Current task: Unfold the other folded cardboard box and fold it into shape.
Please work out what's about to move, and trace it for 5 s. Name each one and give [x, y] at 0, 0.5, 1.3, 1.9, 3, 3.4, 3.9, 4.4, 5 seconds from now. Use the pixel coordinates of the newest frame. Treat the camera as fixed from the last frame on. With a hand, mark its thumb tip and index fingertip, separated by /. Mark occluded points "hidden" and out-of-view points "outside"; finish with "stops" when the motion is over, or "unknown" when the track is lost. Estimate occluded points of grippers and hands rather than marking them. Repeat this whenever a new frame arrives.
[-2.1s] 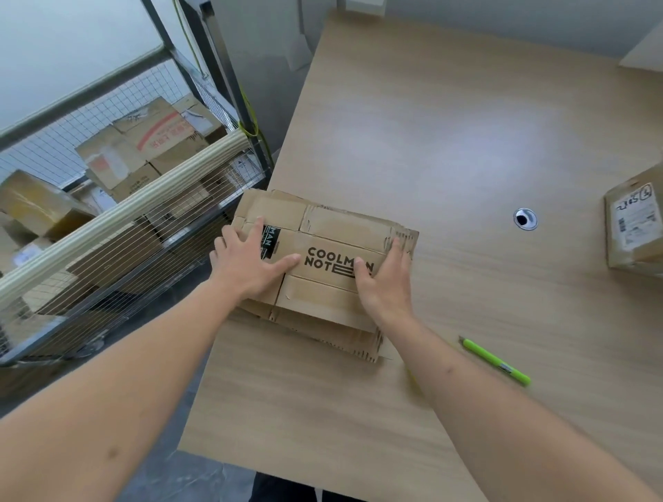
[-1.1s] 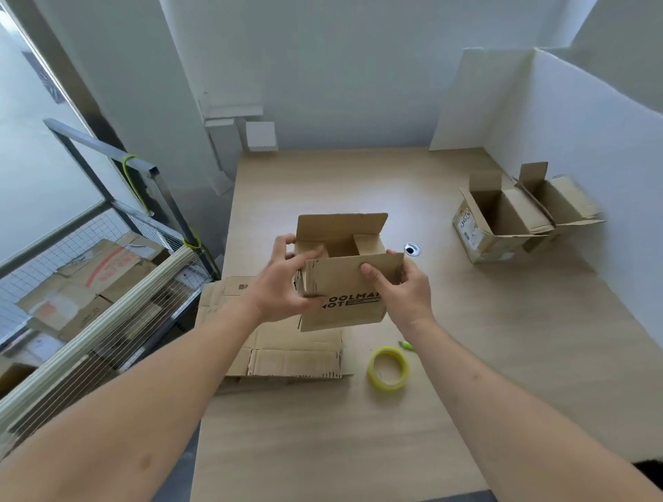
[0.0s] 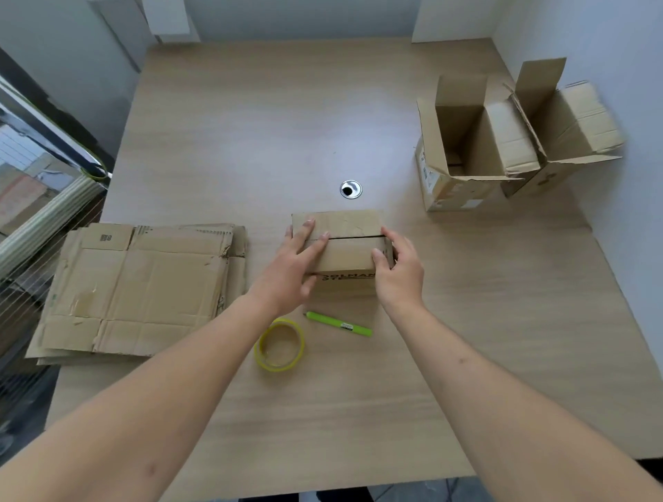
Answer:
small printed cardboard box: [340, 246] [332, 246] [340, 255] [346, 270] [337, 282] [329, 305] [334, 315] [344, 311] [345, 320]
yellowish tape roll: [280, 345] [280, 345] [280, 345] [280, 345] [281, 328] [283, 306] [305, 309] [315, 308] [323, 311]
left hand: [311, 278]/[323, 233] [303, 275]/[317, 231] [309, 285]/[324, 239] [318, 294]/[333, 253] [288, 359]/[272, 315] [290, 338]/[275, 273] [315, 342]/[305, 287] [330, 341]/[309, 285] [314, 334]/[315, 312]
right hand: [376, 254]/[382, 230] [366, 247]/[383, 241] [390, 260]/[398, 258] [388, 271]/[403, 257] [348, 291]/[346, 270] [339, 318]/[336, 294] [335, 334]/[340, 299] [340, 328]/[342, 331] [349, 311]/[351, 317]

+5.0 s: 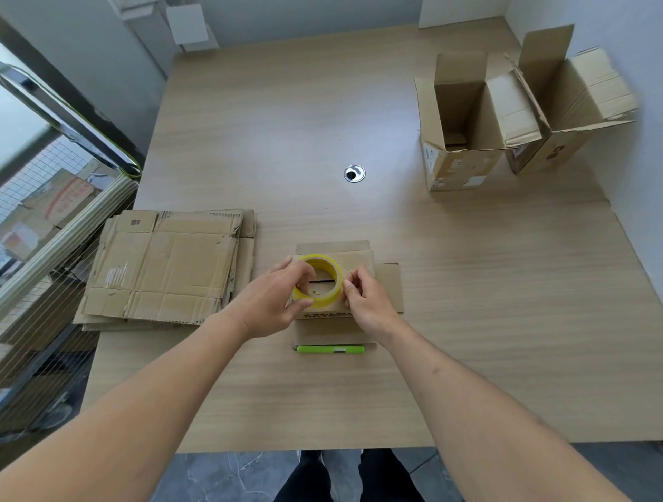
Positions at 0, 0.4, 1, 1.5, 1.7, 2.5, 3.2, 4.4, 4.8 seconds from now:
small printed cardboard box: [339, 289] [336, 289] [341, 289] [352, 289] [351, 289] [339, 285] [325, 297] [320, 296] [320, 292]
yellowish tape roll: [318, 281] [318, 280] [331, 275] [352, 271] [357, 271] [355, 269] [343, 274] [251, 319] [257, 317]
left hand: [309, 301]/[310, 280] [314, 270]/[318, 250] [343, 265]/[348, 232] [354, 263]/[366, 232] [366, 265]/[373, 232] [362, 261]/[371, 232] [347, 264]/[371, 236] [278, 298]/[269, 273] [284, 297]/[286, 289]
right hand: [345, 283]/[346, 288] [344, 281]/[346, 288] [378, 272]/[380, 277] [389, 282]/[392, 286] [383, 282]/[386, 288] [375, 275]/[367, 290] [374, 286]/[366, 282] [365, 284]/[359, 285] [367, 272]/[363, 282]

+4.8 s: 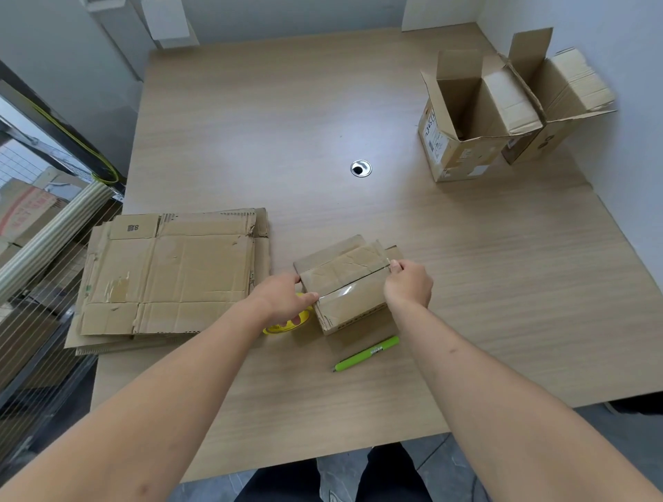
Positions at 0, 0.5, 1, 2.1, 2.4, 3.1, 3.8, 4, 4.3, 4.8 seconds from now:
small printed cardboard box: [347, 287] [372, 267] [377, 252] stops
yellowish tape roll: [288, 318] [319, 300] [315, 289] [320, 283] [321, 294] [322, 294] [320, 281] [317, 280] [321, 285] [323, 292]
green utility knife: [367, 353] [367, 353] [367, 353] [361, 358] [369, 309] [350, 289] [342, 286] [344, 284] [344, 284] [346, 291]
left hand: [317, 293]/[315, 286] [322, 276]/[329, 265] [319, 279]/[325, 240] [325, 276]/[329, 268] [329, 271]/[328, 276] [332, 277]/[332, 278] [330, 273]/[329, 270] [328, 276]/[329, 276] [328, 274]/[329, 276] [328, 280]/[328, 281]
right hand: [398, 261]/[392, 272] [342, 276]/[377, 251] [347, 258]/[387, 232] [362, 367]/[365, 352] [367, 315]/[375, 315] [349, 294]/[358, 294] [352, 295]/[352, 291] [346, 290]/[358, 291] [353, 289]/[362, 299] [350, 297]/[359, 298]

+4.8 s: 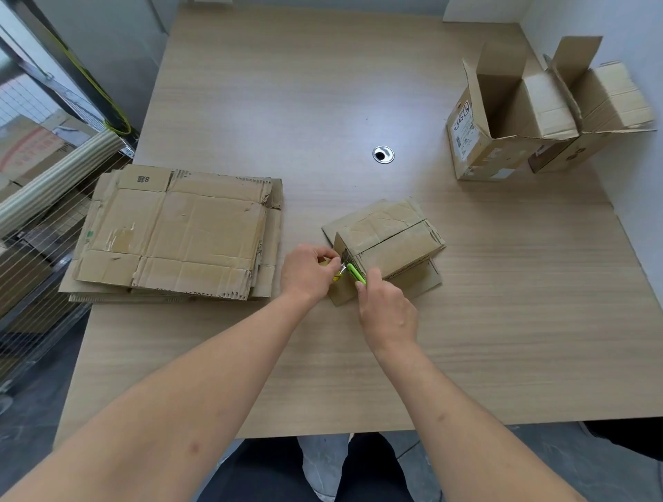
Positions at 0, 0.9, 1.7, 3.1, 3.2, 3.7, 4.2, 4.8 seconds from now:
yellowish tape roll: [331, 271] [315, 268] [317, 274] [326, 250] [330, 251] [348, 259] [371, 259] [373, 241]
green utility knife: [356, 273] [356, 289] [353, 321] [370, 335] stops
left hand: [339, 260]/[338, 261] [326, 263]/[327, 263] [328, 256]/[328, 255] [339, 234]/[341, 237] [344, 236]/[345, 239] [365, 242]/[365, 245] [377, 245]/[390, 244] [380, 250]/[387, 224]
right hand: [360, 280]/[368, 282] [362, 293]/[371, 288] [358, 309]/[366, 315] [390, 268]/[390, 274] [395, 273]/[393, 274] [384, 244]/[377, 247] [387, 245]/[390, 249] [399, 240]/[401, 244]

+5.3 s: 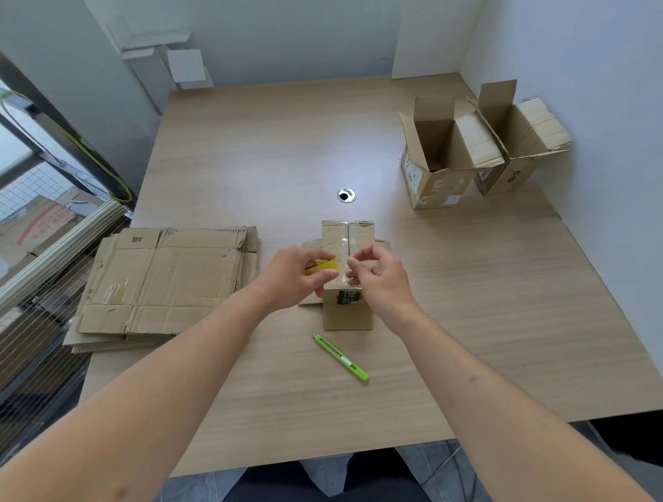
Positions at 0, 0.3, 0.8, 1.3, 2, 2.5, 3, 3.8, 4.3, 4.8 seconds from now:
yellowish tape roll: [322, 268] [326, 269] [324, 283] [301, 293] [307, 288] [310, 289] [310, 290] [320, 300] [302, 297] [306, 294]
green utility knife: [342, 358] [342, 358] [342, 358] [342, 358] [342, 358] [342, 358] [342, 358] [342, 358] [342, 358] [329, 347]
left hand: [335, 271]/[334, 256] [339, 272]/[339, 257] [331, 291]/[331, 274] [320, 287]/[322, 266] [319, 288]/[330, 266] [319, 289]/[329, 269] [321, 291]/[329, 270] [327, 302]/[334, 270] [312, 293]/[313, 292] [314, 288]/[314, 291]
right hand: [352, 261]/[354, 263] [346, 267]/[358, 266] [355, 285]/[366, 287] [374, 286]/[384, 290] [381, 290]/[388, 290] [379, 294]/[386, 293] [374, 292]/[377, 292] [349, 284]/[348, 292] [343, 290]/[342, 288] [328, 368]/[340, 348]

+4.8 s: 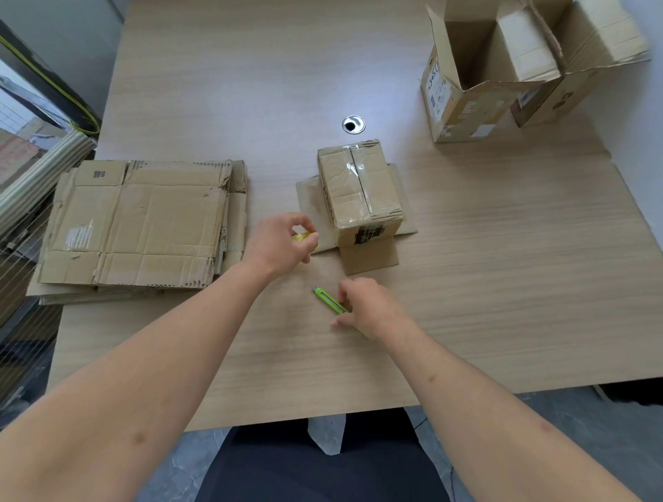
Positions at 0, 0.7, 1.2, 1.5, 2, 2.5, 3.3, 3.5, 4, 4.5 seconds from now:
small printed cardboard box: [358, 198] [358, 198] [358, 198] [358, 198] [357, 192] [357, 193] [364, 208] [365, 209] [333, 199] [336, 196]
yellowish tape roll: [305, 241] [301, 241] [301, 238] [296, 232] [298, 234] [295, 243] [287, 219] [278, 221] [277, 227] [291, 233]
green utility knife: [331, 302] [346, 253] [334, 250] [340, 277] [341, 306] stops
left hand: [315, 235]/[314, 238] [317, 238]/[316, 241] [317, 234]/[317, 238] [313, 230]/[313, 233] [312, 233]/[312, 236] [303, 243]/[305, 245] [294, 213]/[295, 216] [288, 210]/[290, 212] [286, 212]/[286, 217] [295, 231]/[306, 224]
right hand: [330, 324]/[343, 303] [350, 260]/[351, 282] [341, 255]/[337, 277] [345, 280]/[353, 289] [339, 245]/[346, 234] [335, 235]/[348, 230] [362, 243]/[362, 199] [306, 229]/[341, 199] [360, 234]/[333, 211] [311, 227]/[316, 228]

